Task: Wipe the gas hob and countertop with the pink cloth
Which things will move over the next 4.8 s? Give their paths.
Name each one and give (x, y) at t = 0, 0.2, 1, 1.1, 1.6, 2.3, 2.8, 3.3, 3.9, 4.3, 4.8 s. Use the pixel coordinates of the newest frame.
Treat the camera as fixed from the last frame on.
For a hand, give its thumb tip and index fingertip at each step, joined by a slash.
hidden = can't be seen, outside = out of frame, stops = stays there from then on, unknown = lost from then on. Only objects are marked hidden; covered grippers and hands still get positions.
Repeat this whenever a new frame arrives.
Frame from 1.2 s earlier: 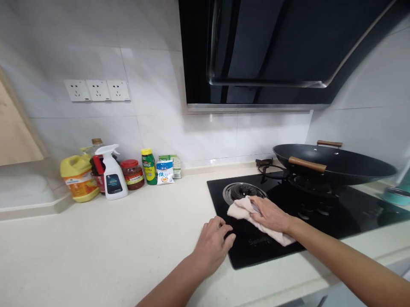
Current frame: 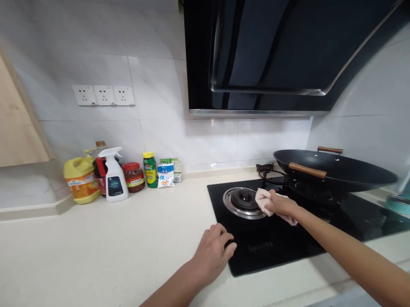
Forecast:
pink cloth: (270, 205) (262, 200) (234, 185) (234, 185) (219, 190) (235, 222) (277, 227) (235, 263) (288, 225) (273, 199) (240, 183)
left hand: (232, 244)/(235, 241) (234, 247)/(237, 243) (235, 250)/(237, 242) (235, 251)/(237, 242) (234, 248)/(236, 243) (224, 229)/(228, 223) (224, 228)/(226, 226) (221, 224)/(224, 225) (228, 230)/(231, 233) (232, 245)/(235, 240) (234, 253)/(235, 240)

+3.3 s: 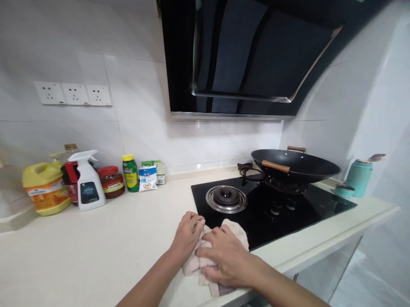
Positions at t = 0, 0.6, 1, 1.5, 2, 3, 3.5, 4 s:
pink cloth: (215, 254) (263, 216) (252, 195) (223, 183) (200, 192) (207, 249) (224, 233) (233, 229)
left hand: (203, 220)/(206, 221) (209, 226)/(212, 228) (213, 239)/(216, 234) (215, 247)/(216, 235) (208, 230)/(209, 219) (195, 211)/(199, 211) (205, 219)/(206, 210) (245, 243)/(236, 224)
right hand: (206, 269)/(201, 254) (250, 208)/(254, 209) (244, 192)/(247, 191) (213, 181)/(215, 182) (192, 199)/(192, 195) (210, 238)/(208, 245) (259, 217)/(256, 213) (262, 227)/(259, 218)

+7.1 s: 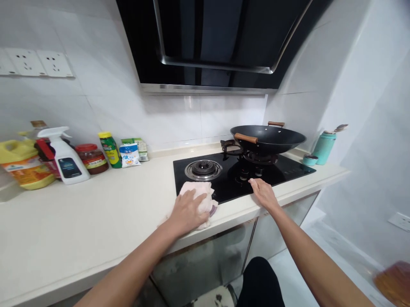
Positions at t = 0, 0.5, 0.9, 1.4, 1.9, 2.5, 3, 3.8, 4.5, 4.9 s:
pink cloth: (195, 202) (185, 208) (186, 186) (180, 169) (178, 164) (184, 199) (171, 193) (172, 167) (172, 202) (167, 206)
left hand: (208, 212)/(206, 195) (192, 211)/(193, 199) (195, 187)/(194, 179) (190, 165)/(187, 162) (187, 160)/(182, 157) (193, 205)/(193, 192) (180, 192)/(179, 183) (179, 161)/(173, 160) (182, 205)/(182, 193) (175, 208)/(176, 196)
right hand: (252, 179)/(248, 183) (247, 183)/(246, 186) (247, 187)/(244, 185) (235, 198)/(233, 191) (234, 196)/(233, 190) (235, 198)/(233, 194) (225, 214)/(220, 206) (231, 217)/(222, 213) stops

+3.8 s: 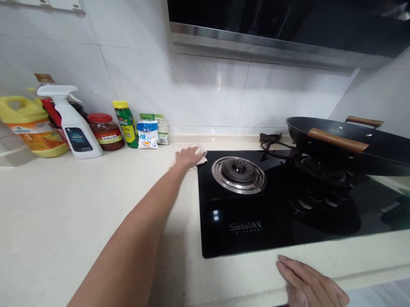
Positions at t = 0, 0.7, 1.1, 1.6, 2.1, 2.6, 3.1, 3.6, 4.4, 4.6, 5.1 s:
pink cloth: (194, 158) (193, 224) (185, 230) (187, 175) (182, 165) (159, 189) (163, 245) (174, 195) (206, 276) (250, 273) (187, 289)
left hand: (205, 153)/(197, 148) (210, 238)/(208, 209) (198, 243)/(200, 213) (199, 176)/(197, 166) (190, 160)/(185, 155) (171, 191)/(169, 177) (180, 257)/(182, 223) (192, 198)/(188, 184) (234, 305)/(240, 260) outside/(289, 284) outside/(203, 265)
right hand: (296, 289)/(276, 268) (302, 295)/(282, 276) (299, 295)/(281, 275) (303, 296)/(281, 273) (302, 296)/(280, 273) (302, 298)/(282, 275) (297, 296)/(282, 275) stops

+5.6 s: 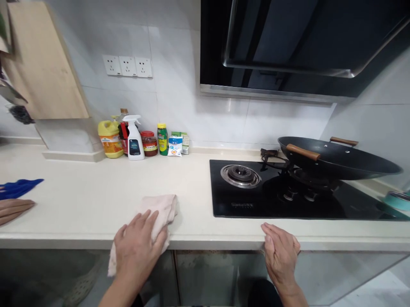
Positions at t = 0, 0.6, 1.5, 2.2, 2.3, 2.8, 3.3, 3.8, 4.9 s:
pink cloth: (151, 225) (217, 229) (164, 230) (210, 227) (208, 229) (197, 220) (189, 222) (204, 230) (213, 202)
left hand: (161, 227)/(157, 214) (228, 252)/(230, 228) (170, 237)/(167, 224) (215, 230)/(218, 221) (209, 217)/(213, 211) (198, 207)/(199, 199) (174, 214)/(176, 208) stops
right hand: (269, 238)/(262, 227) (269, 238)/(261, 228) (268, 238)/(262, 227) (269, 238)/(261, 227) (268, 238)/(261, 227) (267, 237)/(261, 228) (198, 210)/(199, 196) (202, 231)/(197, 222) (201, 203)/(205, 192)

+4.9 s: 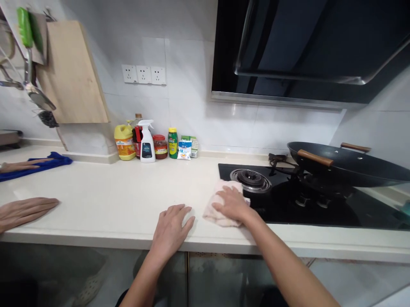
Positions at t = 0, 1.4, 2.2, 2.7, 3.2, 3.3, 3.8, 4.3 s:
pink cloth: (225, 205) (233, 219) (276, 219) (230, 201) (224, 198) (228, 208) (236, 232) (285, 226)
right hand: (214, 206)/(217, 195) (227, 223)/(221, 216) (269, 208)/(266, 212) (222, 194)/(221, 192) (215, 196)/(217, 194) (218, 206)/(218, 201) (228, 230)/(226, 226) (280, 216)/(277, 212)

